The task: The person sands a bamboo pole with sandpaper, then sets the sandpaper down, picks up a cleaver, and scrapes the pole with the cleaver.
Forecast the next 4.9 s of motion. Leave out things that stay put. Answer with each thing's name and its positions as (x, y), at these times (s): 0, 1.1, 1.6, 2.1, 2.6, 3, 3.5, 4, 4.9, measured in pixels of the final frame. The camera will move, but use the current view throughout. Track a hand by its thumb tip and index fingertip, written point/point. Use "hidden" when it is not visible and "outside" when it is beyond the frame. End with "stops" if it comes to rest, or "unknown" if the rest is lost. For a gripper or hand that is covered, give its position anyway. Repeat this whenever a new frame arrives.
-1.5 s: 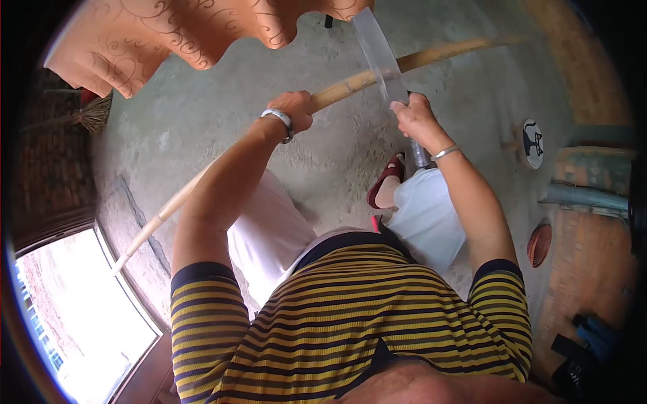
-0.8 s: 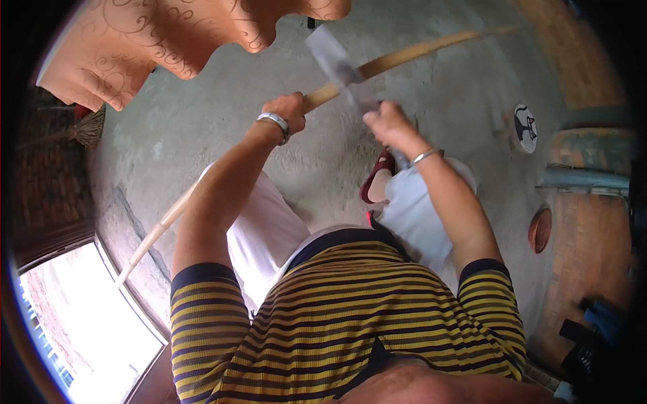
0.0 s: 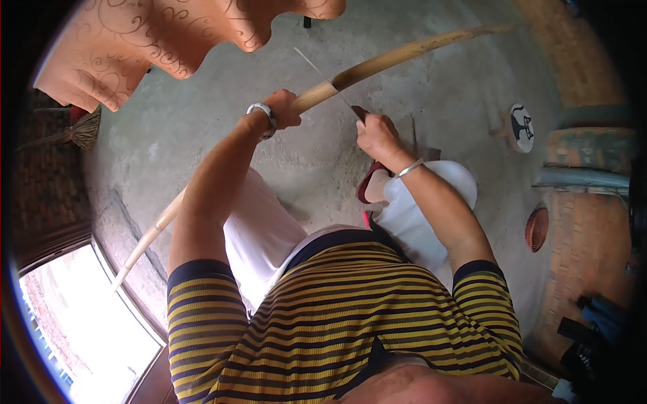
long bamboo pole: (315, 95) (291, 106) (292, 103) (297, 107) (295, 116) (294, 118) (291, 123) stops
steel cleaver: (332, 86) (415, 59) (400, 56) (398, 61) (406, 49) (389, 44) (382, 46) (366, 53) (343, 81)
left hand: (294, 118)/(293, 112) (258, 140)/(259, 134) (254, 142)/(254, 137) (257, 147)/(257, 143) (257, 156)/(255, 152) (256, 157)/(255, 153) (252, 162)/(252, 157) stops
right hand: (359, 125)/(363, 127) (424, 92)/(425, 98) (410, 94)/(412, 96) (414, 101)/(418, 104) (415, 87)/(418, 97) (402, 81)/(404, 82) (394, 83)/(398, 86) (384, 85)/(387, 89) (360, 104)/(366, 107)

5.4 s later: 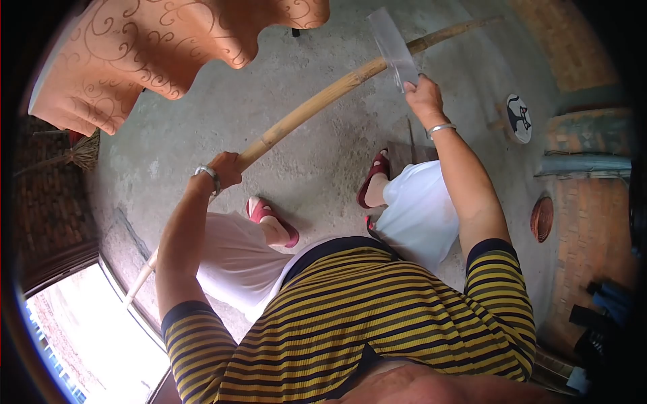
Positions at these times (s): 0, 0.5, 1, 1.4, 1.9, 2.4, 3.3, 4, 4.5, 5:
steel cleaver: (397, 53) (384, 62) (364, 78) (392, 64) (401, 60) (335, 100) (349, 92) (405, 64) (345, 104) (351, 102)
left hand: (236, 174)/(238, 166) (232, 167)/(231, 156) (233, 172)/(233, 161) (230, 177)/(230, 166) (233, 181)/(232, 171) (234, 181)/(235, 171) (232, 185)/(232, 173) (235, 186)/(233, 174) (230, 188)/(229, 177) (229, 188)/(227, 178)
right hand: (407, 84)/(413, 85) (400, 97)/(403, 99) (381, 110)/(386, 112) (406, 93)/(410, 94) (416, 89)/(417, 92) (369, 128)/(375, 128) (378, 122)/(385, 124) (417, 95)/(420, 98) (382, 129)/(385, 129) (384, 125)/(390, 128)

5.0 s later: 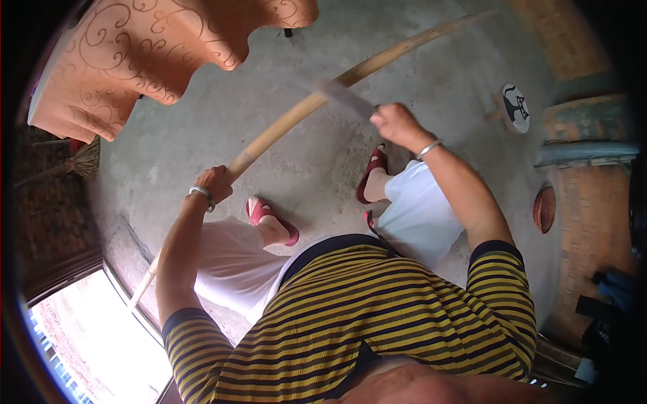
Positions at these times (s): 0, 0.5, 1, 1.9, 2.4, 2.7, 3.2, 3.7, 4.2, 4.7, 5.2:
long bamboo pole: (266, 139) (267, 139) (269, 140) (263, 140) (261, 143) (262, 144) (261, 151) (263, 148) (263, 153) stops
steel cleaver: (342, 97) (331, 111) (360, 73) (346, 100) (354, 88) (352, 96) (354, 102) (386, 79) (387, 70) (375, 86) (356, 101)
left hand: (226, 188)/(224, 178) (227, 186)/(225, 178) (234, 188)/(232, 179) (223, 191)/(221, 181) (223, 194)/(223, 183) (226, 195)/(226, 184) (227, 202)/(226, 192) (229, 199)/(228, 187) (228, 203)/(228, 193) (230, 206)/(231, 198) (231, 204)/(231, 198)
right hand: (375, 118)/(382, 121) (364, 132)/(372, 133) (390, 103)/(398, 109) (381, 122)/(387, 123) (387, 113)/(394, 115) (384, 117)/(390, 120) (387, 124)/(393, 127) (402, 110)/(407, 112) (404, 101)/(409, 107) (393, 112)/(396, 117) (380, 126)/(386, 132)

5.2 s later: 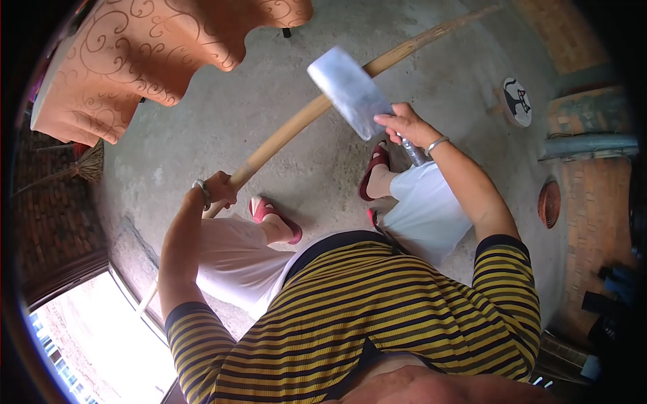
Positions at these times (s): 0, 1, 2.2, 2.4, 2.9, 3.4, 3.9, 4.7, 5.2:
steel cleaver: (353, 96) (369, 76) (384, 64) (362, 88) (376, 81) (418, 60) (394, 73) (405, 64) (396, 65)
left hand: (233, 201)/(233, 196) (226, 193)/(224, 183) (224, 200)/(224, 190) (223, 204)/(222, 194) (221, 210)/(219, 196) (220, 211)/(219, 198) (223, 213)/(221, 202) (224, 203)/(222, 193) (225, 201)/(224, 191)
right hand: (377, 120)/(384, 125) (395, 100)/(399, 101) (398, 98)/(403, 100) (393, 112)/(399, 113) (407, 106)/(411, 108) (430, 89)/(434, 91) (414, 105)/(415, 104) (423, 93)/(424, 96) (412, 101)/(413, 100)

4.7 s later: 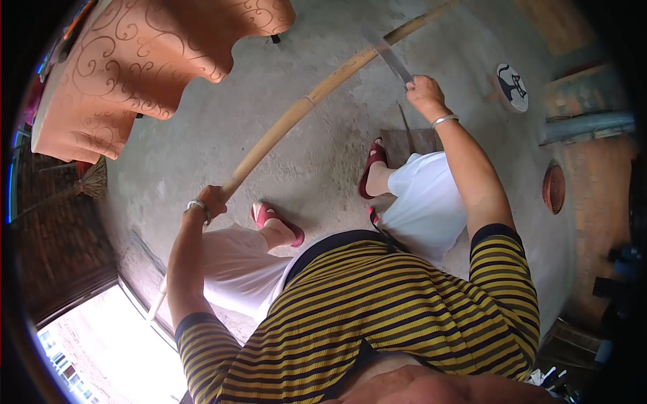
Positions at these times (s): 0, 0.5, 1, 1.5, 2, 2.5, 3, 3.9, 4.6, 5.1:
long bamboo pole: (253, 158) (254, 158) (256, 156) (257, 159) (258, 151) (258, 153) (263, 148) (260, 152) stops
steel cleaver: (389, 58) (380, 59) (369, 67) (333, 92) (328, 87) (354, 64) (331, 83) (355, 61) (326, 94) (352, 68)
left hand: (223, 210)/(221, 200) (224, 208)/(223, 198) (224, 204)/(223, 194) (227, 207)/(226, 198) (231, 195)/(229, 185) (233, 199)/(231, 190) (237, 196)/(235, 190) (234, 198)/(234, 193) stops
right hand: (410, 85)/(412, 88) (400, 94)/(401, 93) (391, 101)/(391, 101) (361, 121)/(367, 122) (364, 113)/(367, 112) (375, 98)/(377, 98) (365, 117)/(368, 116) (380, 95)/(387, 100) (362, 118)/(369, 118) (373, 102)/(379, 104)

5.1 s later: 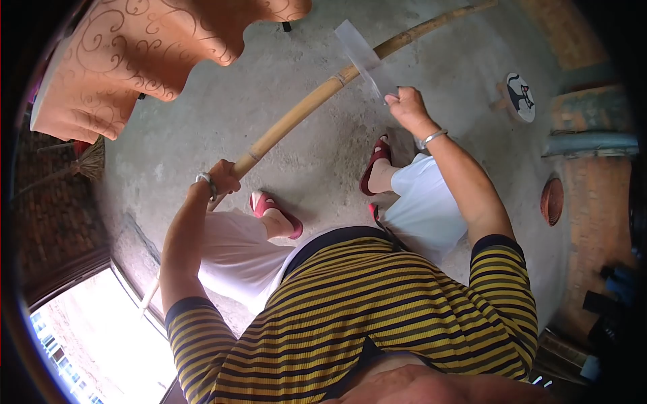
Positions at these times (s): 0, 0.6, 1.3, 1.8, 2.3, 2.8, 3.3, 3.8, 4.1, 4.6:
steel cleaver: (368, 63) (331, 97) (344, 86) (354, 74) (365, 71) (347, 86) (374, 73) (348, 89) (361, 78) (349, 90)
left hand: (234, 188)/(234, 182) (234, 183)/(232, 174) (231, 179)/(229, 169) (232, 181)/(229, 172) (234, 185)/(233, 176) (236, 185)/(235, 179) (233, 188)/(234, 182) stops
right hand: (386, 98)/(392, 101) (372, 123)/(375, 122) (376, 117)/(381, 118) (387, 105)/(393, 107) (386, 106)/(390, 108) (377, 115)/(385, 118) (388, 94)/(394, 107) (375, 104)/(385, 112) (383, 93)/(393, 104) (373, 106)/(385, 115)

